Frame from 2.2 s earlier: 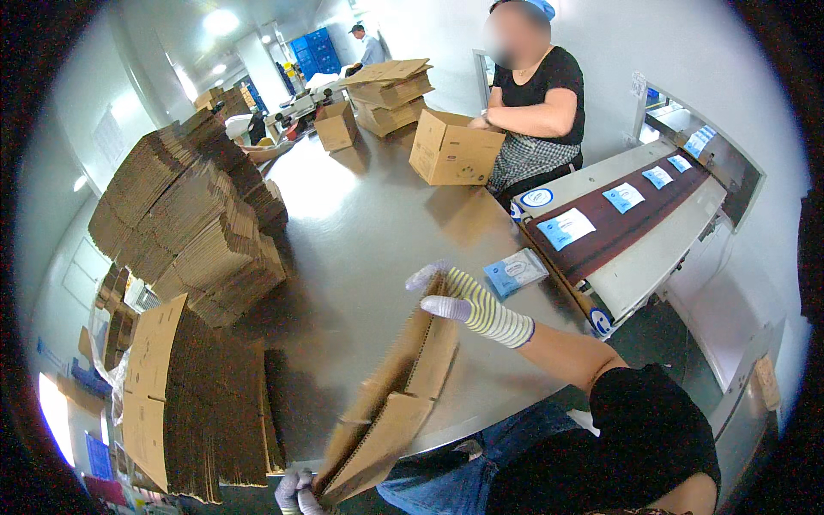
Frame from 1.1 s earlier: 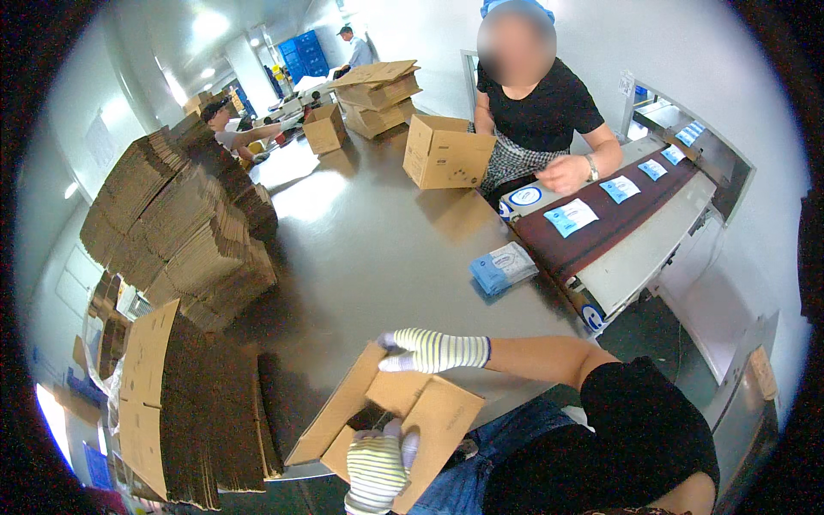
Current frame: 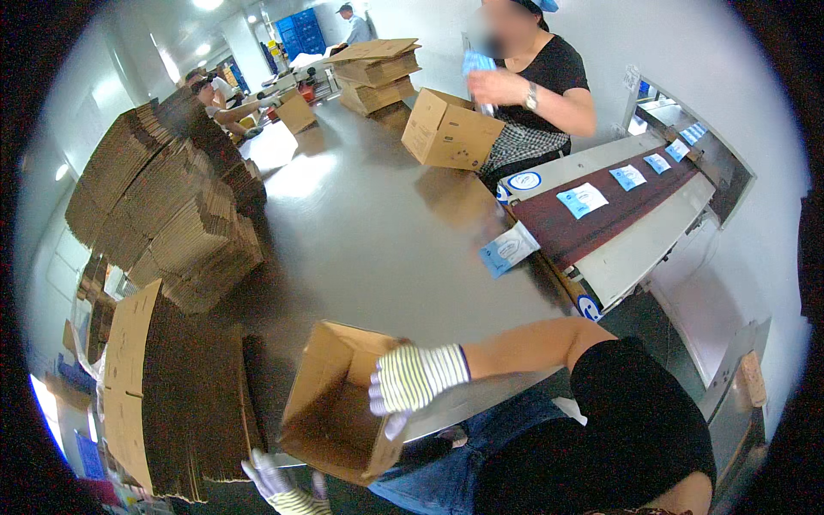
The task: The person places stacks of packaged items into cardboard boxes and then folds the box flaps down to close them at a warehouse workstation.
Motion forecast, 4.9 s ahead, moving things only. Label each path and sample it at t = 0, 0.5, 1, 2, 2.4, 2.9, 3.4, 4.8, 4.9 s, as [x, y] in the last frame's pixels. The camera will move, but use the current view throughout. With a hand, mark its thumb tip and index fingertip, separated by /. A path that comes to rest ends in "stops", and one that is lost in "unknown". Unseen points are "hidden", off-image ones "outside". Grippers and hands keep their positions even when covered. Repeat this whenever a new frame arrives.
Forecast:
left hand: [314, 471]/[268, 453] [386, 454]/[360, 462] [359, 455]/[363, 461] [357, 456]/[362, 462] [359, 461]/[361, 464] [355, 459]/[359, 463] [357, 460]/[361, 464] [390, 453]/[363, 459] [390, 453]/[363, 460]
right hand: [397, 437]/[383, 397] [356, 357]/[344, 348] [352, 350]/[346, 355] [351, 350]/[346, 354] [350, 351]/[344, 354] [351, 349]/[345, 352] [351, 350]/[345, 352] [358, 353]/[344, 340] [364, 355]/[348, 336]

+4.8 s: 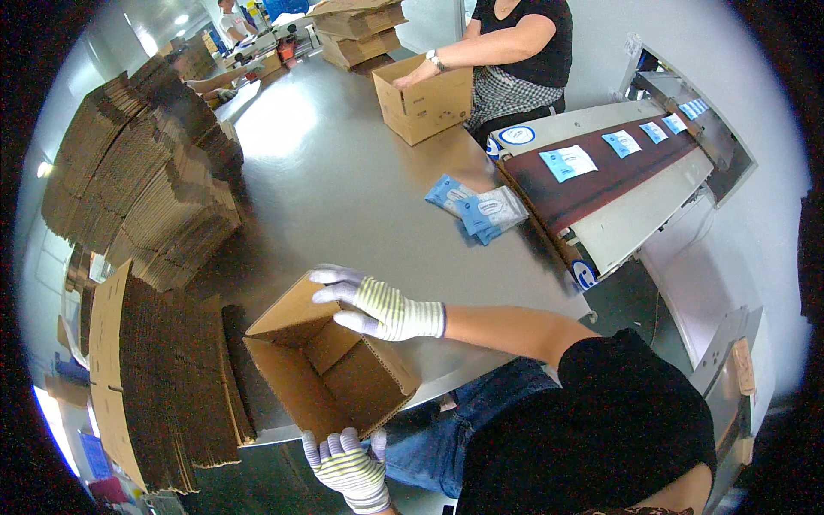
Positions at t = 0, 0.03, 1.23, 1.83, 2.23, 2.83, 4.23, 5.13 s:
brown cardboard box with bear print: [330, 360] [330, 360] [328, 356] [320, 365] [314, 369] [328, 373] [341, 372] [346, 370]
stack of blue and white packets: [493, 214] [493, 214] [496, 219] [449, 346] [374, 330] [379, 420] [393, 403] [393, 403]
stack of blue and white packets: hidden hidden hidden [492, 218] [492, 218] [492, 218] [502, 213] [345, 381]
left hand: [380, 429]/[352, 436] [380, 429]/[353, 437] [377, 423]/[353, 435] [383, 426]/[362, 436] [406, 430]/[396, 434] [414, 434]/[404, 438] [421, 427]/[405, 438] [432, 436]/[421, 434]
right hand: [342, 321]/[326, 307] [348, 322]/[331, 302] [498, 217]/[494, 212] [461, 339]/[444, 319] [396, 376]/[368, 350] [412, 427]/[373, 410] [512, 195]/[501, 190] [379, 382]/[326, 355]

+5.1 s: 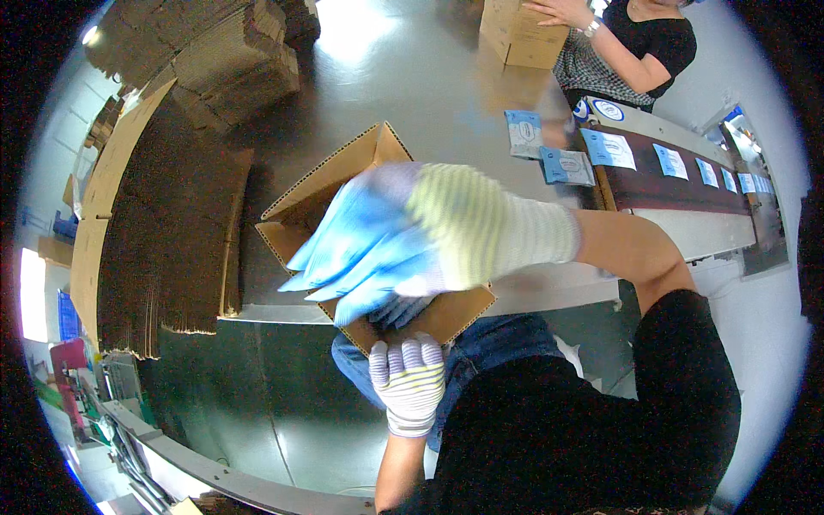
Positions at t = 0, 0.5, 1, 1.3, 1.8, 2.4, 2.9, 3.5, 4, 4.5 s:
brown cardboard box with bear print: [367, 245] [361, 247] [408, 248] [406, 243] [403, 240] [389, 241] [366, 250] [344, 269] outside hidden
stack of blue and white packets: [566, 167] [566, 167] [566, 167] [566, 167] [566, 167] [545, 215] [518, 219] [358, 233] [358, 233] hidden
left hand: [430, 348]/[421, 341] [430, 354]/[415, 352] [427, 346]/[409, 345] [424, 343]/[407, 343] [423, 344]/[408, 343] [428, 341]/[413, 338] [435, 345]/[421, 340] [425, 358]/[409, 354] [372, 322]/[358, 297] [119, 378]/[82, 376]
right hand: [408, 260]/[365, 208] [429, 342]/[399, 310] [576, 171]/[571, 151] [603, 136]/[601, 122] [584, 139]/[579, 128] [557, 228]/[553, 195] [527, 236]/[510, 219] [425, 346]/[396, 282] [382, 78]/[378, 44] [394, 255]/[387, 225]

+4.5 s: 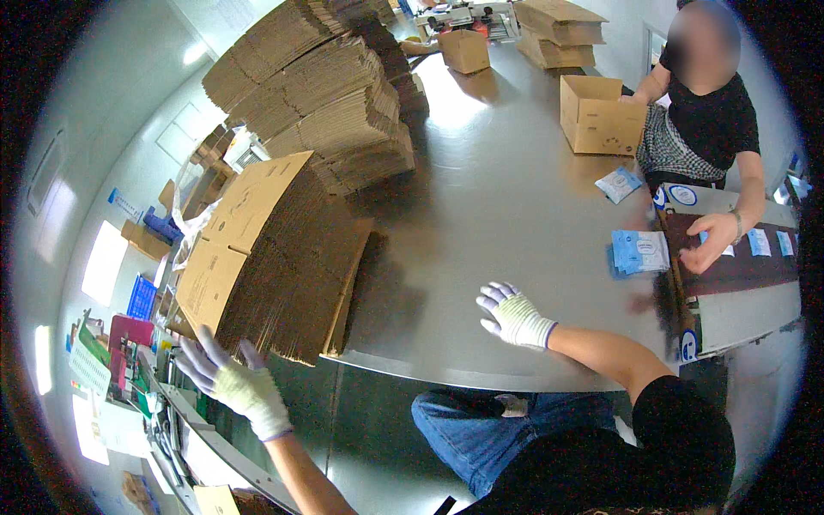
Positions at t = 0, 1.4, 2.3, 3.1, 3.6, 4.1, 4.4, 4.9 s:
brown cardboard box with bear print: [232, 242] [488, 323] [473, 326] [487, 342] [412, 338] [462, 327] [444, 339] [439, 317]
left hand: [236, 345]/[205, 328] [376, 364]/[369, 355] [371, 376]/[365, 366] [483, 368]/[484, 340] [383, 374]/[378, 359] [474, 378]/[457, 358] [389, 381]/[371, 355] [441, 391]/[429, 377]
right hand: [484, 320]/[482, 295] [567, 233]/[564, 196] [538, 262]/[528, 224] [507, 297]/[500, 268] [532, 277]/[528, 255] [473, 347]/[476, 300] [486, 385]/[478, 357] [469, 303]/[467, 289]

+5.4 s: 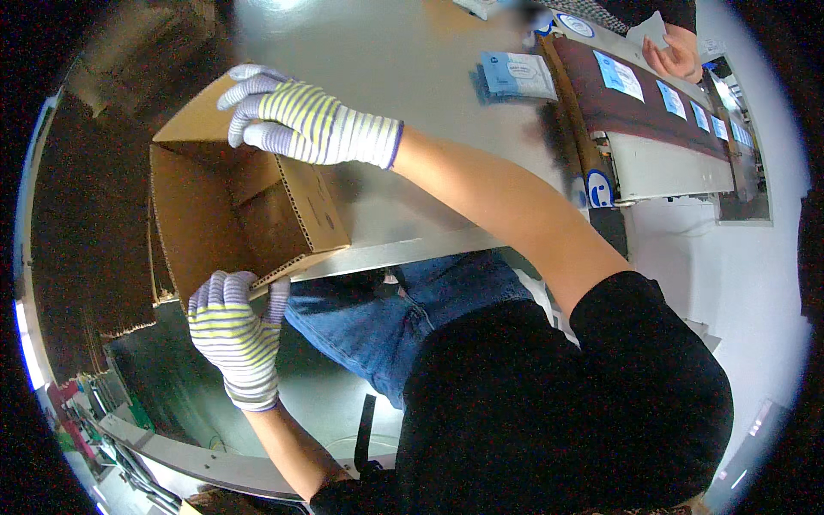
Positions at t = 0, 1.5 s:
left hand: [279, 277]/[249, 277] [251, 281]/[253, 289]

